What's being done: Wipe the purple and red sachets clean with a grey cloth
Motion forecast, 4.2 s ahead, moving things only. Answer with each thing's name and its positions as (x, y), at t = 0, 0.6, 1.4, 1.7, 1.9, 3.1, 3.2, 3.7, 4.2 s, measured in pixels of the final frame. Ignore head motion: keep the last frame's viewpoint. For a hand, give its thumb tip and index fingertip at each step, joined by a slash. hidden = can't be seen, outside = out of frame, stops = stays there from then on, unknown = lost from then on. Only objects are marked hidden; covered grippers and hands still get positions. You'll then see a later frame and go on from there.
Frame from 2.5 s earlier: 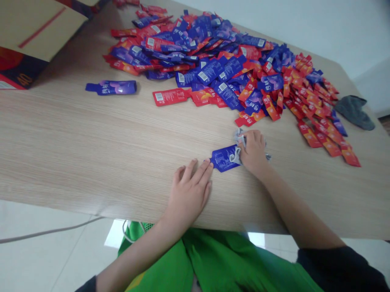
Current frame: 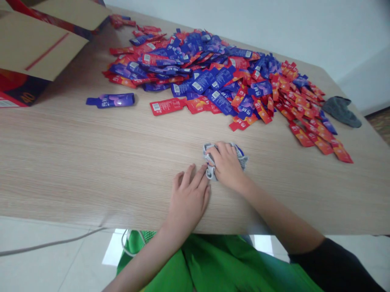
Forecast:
purple sachet: (239, 152) (213, 160) (228, 156) (213, 160) (213, 164) stops
light grey cloth: (222, 159) (224, 158) (262, 162) (263, 167) (257, 168) (242, 175) (238, 178) (243, 177) (238, 173)
left hand: (209, 186)/(211, 174) (209, 186)/(212, 172) (218, 168)/(233, 158) (211, 164)/(203, 157) (208, 167)/(204, 161) (211, 172)/(208, 155) stops
right hand: (209, 160)/(206, 155) (218, 154)/(215, 149) (264, 148)/(263, 152) (264, 154)/(263, 157) (257, 154)/(256, 157) (237, 168)/(228, 165) (233, 171)/(225, 171) (236, 166)/(232, 169) (233, 163)/(229, 164)

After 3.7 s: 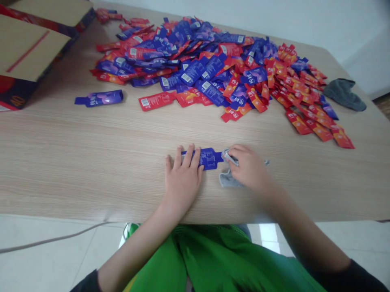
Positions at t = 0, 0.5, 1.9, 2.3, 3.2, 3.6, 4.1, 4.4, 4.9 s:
purple sachet: (203, 159) (202, 159) (202, 158) (202, 151) (199, 162) (210, 161) (190, 158) (203, 160) (230, 165)
light grey cloth: (234, 169) (229, 165) (224, 168) (233, 172) (238, 173) (236, 170) (203, 159) (224, 157) (210, 157)
left hand: (200, 166)/(199, 148) (200, 166)/(199, 149) (201, 166)/(198, 149) (189, 158)/(192, 154) (195, 160)/(190, 157) (202, 171)/(198, 157) (190, 179)/(195, 165) (188, 179)/(196, 164) (190, 180)/(195, 168)
right hand: (226, 158)/(223, 161) (223, 155)/(220, 157) (221, 155)/(217, 154) (229, 159)/(224, 158) (236, 160)/(231, 159) (235, 154)/(231, 154) (199, 157)/(195, 145) (213, 160)/(210, 146) (196, 157)/(192, 144)

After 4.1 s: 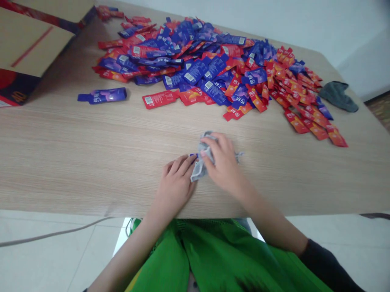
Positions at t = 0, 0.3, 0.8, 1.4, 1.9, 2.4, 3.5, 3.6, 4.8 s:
purple sachet: (195, 156) (208, 157) (234, 162) (215, 159) (214, 158) (204, 160) (210, 159) (199, 160) (198, 161)
light grey cloth: (208, 156) (228, 155) (214, 154) (238, 153) (238, 153) (224, 155) (226, 148) (214, 151) (216, 161)
right hand: (204, 153)/(201, 143) (216, 158)/(214, 144) (201, 155)/(197, 141) (231, 150)/(227, 137) (231, 152)/(228, 139) (212, 157)/(208, 143) (224, 147)/(220, 132) (213, 150)/(207, 134) (214, 157)/(209, 141)

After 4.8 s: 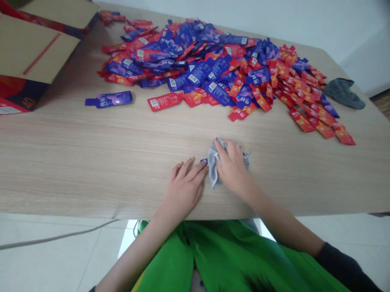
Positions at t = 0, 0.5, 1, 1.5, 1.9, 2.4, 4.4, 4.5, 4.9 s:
purple sachet: (204, 162) (227, 160) (217, 150) (215, 153) (215, 152) (216, 153) hidden hidden hidden
light grey cloth: (222, 161) (263, 157) (260, 170) (239, 161) (243, 161) (247, 158) (238, 59) (239, 59) (252, 40)
left hand: (200, 181)/(209, 168) (212, 162)/(224, 156) (211, 159)/(200, 153) (208, 167)/(214, 152) stops
right hand: (220, 158)/(215, 142) (269, 150)/(263, 135) (266, 159)/(255, 149) (234, 149)/(226, 142) (238, 148)/(229, 146) (242, 147)/(233, 146) (223, 57)/(220, 50) (223, 59)/(218, 52) (235, 27)/(239, 29)

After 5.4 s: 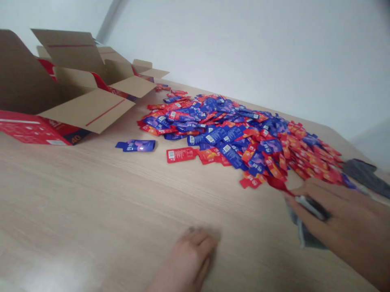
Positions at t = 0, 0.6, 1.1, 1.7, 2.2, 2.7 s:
light grey cloth: (310, 221) outside (233, 245) (257, 238) (254, 231) (244, 228)
red sachet: (280, 186) (235, 241) (228, 227) (226, 233) (226, 235) (221, 234)
left hand: (210, 253)/(219, 256) (222, 277)/(228, 240) (218, 269)/(217, 238) (216, 269)/(219, 237) (214, 264)/(216, 233) (214, 264)/(216, 233)
right hand: (293, 202)/(297, 202) (255, 261)/(250, 239) (216, 237)/(215, 217) (251, 234)/(243, 211) (243, 229)/(235, 206) (234, 231)/(225, 210)

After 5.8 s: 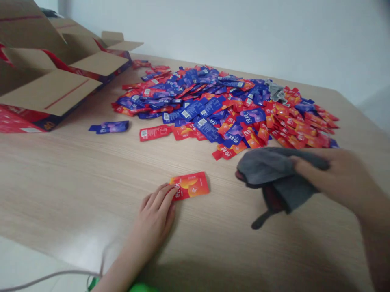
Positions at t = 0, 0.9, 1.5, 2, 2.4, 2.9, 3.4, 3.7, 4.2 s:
red sachet: (186, 187) (181, 190) (180, 191) (179, 192) (177, 193) (178, 193) stops
dark grey cloth: (282, 177) (211, 201) (137, 226) (161, 217) (171, 219) (176, 219) (174, 221) (146, 228) (145, 230)
left hand: (171, 205)/(178, 190) (168, 219)/(173, 197) (169, 221)/(172, 200) (167, 222)/(172, 199) (165, 223)/(171, 199) (165, 223)/(172, 200) stops
right hand: (292, 158)/(297, 160) (225, 195)/(232, 168) (167, 198)/(164, 180) (200, 184)/(195, 168) (196, 193)/(191, 178) (201, 194)/(195, 178) (199, 196)/(191, 179) (181, 202)/(172, 185) (181, 205)/(173, 187)

